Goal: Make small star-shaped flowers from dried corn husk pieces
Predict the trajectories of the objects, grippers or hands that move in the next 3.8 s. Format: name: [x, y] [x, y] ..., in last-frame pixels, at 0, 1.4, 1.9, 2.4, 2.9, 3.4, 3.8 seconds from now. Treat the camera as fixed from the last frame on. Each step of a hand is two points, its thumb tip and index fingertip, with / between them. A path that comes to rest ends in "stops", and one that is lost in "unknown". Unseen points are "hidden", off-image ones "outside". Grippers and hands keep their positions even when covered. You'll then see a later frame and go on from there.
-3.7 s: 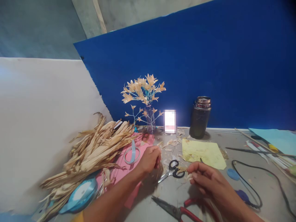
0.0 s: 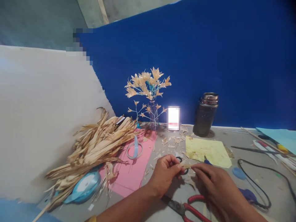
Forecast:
blue hot glue gun: [243, 193] [243, 193] [243, 193] [243, 193] [243, 193] [243, 193] [222, 182]
small corn husk petal: [190, 167] [190, 168] [190, 177] [189, 178] [191, 182] [190, 176] [182, 164]
small corn husk petal: [182, 164] [184, 167] [188, 173] hidden hidden hidden hidden
left hand: [184, 165]/[179, 167] [183, 166]/[182, 172] [195, 180]/[185, 169] [192, 179]/[185, 170] [194, 185]/[184, 175] [190, 175]/[181, 169] [184, 163]/[177, 160]
right hand: [191, 170]/[190, 175] [190, 167]/[198, 181] [190, 170]/[195, 182] [187, 180]/[193, 184] [190, 183]/[196, 181] [195, 172]/[197, 181] [240, 191]/[233, 183]

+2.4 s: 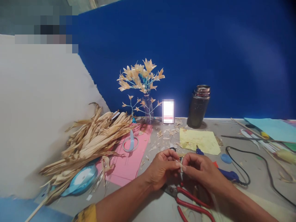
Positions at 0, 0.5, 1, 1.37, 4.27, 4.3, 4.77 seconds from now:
blue hot glue gun: [223, 173] [223, 173] [223, 173] [211, 167] hidden hidden [225, 150]
small corn husk petal: [181, 165] [183, 168] [182, 163] [175, 153] [189, 135] stops
left hand: [184, 165]/[178, 159] [185, 170]/[177, 163] [182, 163]/[174, 158] [177, 152]/[170, 151] [191, 135]/[186, 133] stops
right hand: [179, 167]/[185, 171] [182, 169]/[187, 167] [187, 160]/[189, 168] [226, 174]/[221, 168] unknown

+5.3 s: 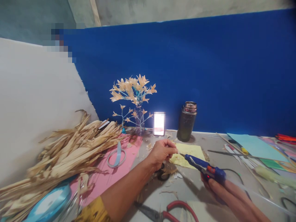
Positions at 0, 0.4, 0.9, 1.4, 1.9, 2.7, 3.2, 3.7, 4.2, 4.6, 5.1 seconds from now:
blue hot glue gun: [208, 170] [210, 169] [208, 170] [207, 179] [206, 189] [225, 200] stops
small corn husk petal: [178, 152] [177, 153] [178, 152] [178, 152] [182, 156] [187, 162] [188, 166] [190, 161] [190, 160] [187, 163] [178, 169]
left hand: [179, 151]/[174, 149] [180, 153]/[174, 150] [180, 152]/[174, 150] [180, 151]/[174, 149] [183, 155]/[179, 153] [186, 163]/[187, 164] [186, 166]/[188, 168] [182, 158]/[181, 163] [165, 191]/[166, 193] [170, 176]/[173, 177] [168, 172]/[171, 176]

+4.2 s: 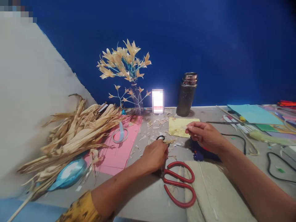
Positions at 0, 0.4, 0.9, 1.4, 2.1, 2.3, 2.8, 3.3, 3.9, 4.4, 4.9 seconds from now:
small corn husk petal: [187, 129] [184, 132] [175, 138] [174, 139] [172, 137] [173, 138] [172, 139] [173, 141] [170, 140] [173, 144] [173, 143]
left hand: [165, 156]/[166, 157] [168, 144]/[171, 144] [166, 141]/[169, 143] [172, 144]/[171, 144] [168, 142]/[169, 137] [170, 144]/[172, 138] [168, 142]/[171, 141] [167, 142]/[169, 145] [172, 140]/[168, 143] [175, 144]/[171, 147] [174, 145]/[172, 146]
right hand: [187, 127]/[188, 131] [183, 130]/[183, 134] [180, 134]/[179, 137] [179, 136]/[177, 139] [180, 138]/[177, 141] [181, 138]/[177, 141] [179, 139]/[175, 142] [178, 140]/[175, 143] [174, 141]/[173, 147] [175, 139]/[176, 147] [173, 140]/[176, 147]

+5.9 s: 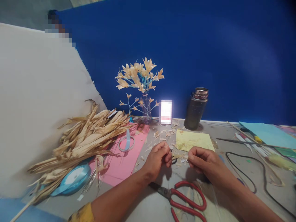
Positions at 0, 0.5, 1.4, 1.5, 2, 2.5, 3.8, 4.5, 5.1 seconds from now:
small corn husk petal: [185, 158] [187, 159] [184, 164] [182, 157] [172, 148] [172, 148] [180, 155] [183, 158] [182, 158]
left hand: [171, 144]/[167, 155] [164, 138]/[164, 143] [184, 166]/[184, 167] [183, 162]/[180, 162] [176, 150]/[174, 152] [176, 149]/[173, 152] [177, 156]/[176, 162] [180, 161]/[179, 165] [183, 160]/[180, 164]
right hand: [186, 154]/[191, 165] [188, 156]/[193, 164] [185, 159]/[189, 168] [187, 153]/[189, 164] [188, 150]/[193, 163] [184, 153]/[184, 162] [185, 158]/[184, 161] [187, 162]/[186, 167] [188, 162]/[183, 161]

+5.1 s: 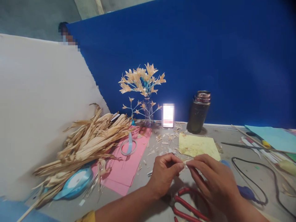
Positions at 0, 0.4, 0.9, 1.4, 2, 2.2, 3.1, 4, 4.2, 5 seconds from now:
small corn husk petal: [185, 163] [188, 165] [185, 164] [184, 160] [168, 145] [174, 152] [174, 153] [184, 163] [182, 163] [152, 135]
left hand: [186, 165]/[183, 169] [188, 169]/[185, 171] [187, 166]/[186, 169] [184, 162]/[182, 162] [168, 147]/[167, 149] [176, 156]/[173, 154] [176, 153]/[172, 166] [186, 168]/[186, 167] [187, 170]/[185, 170] [159, 138]/[157, 141]
right hand: [192, 167]/[187, 166] [193, 166]/[191, 170] [190, 159]/[189, 169] [198, 156]/[196, 159] [187, 162]/[184, 164] [186, 162]/[182, 165] [184, 163]/[187, 175] [182, 168]/[185, 179] [184, 170]/[188, 182] [180, 179]/[175, 182]

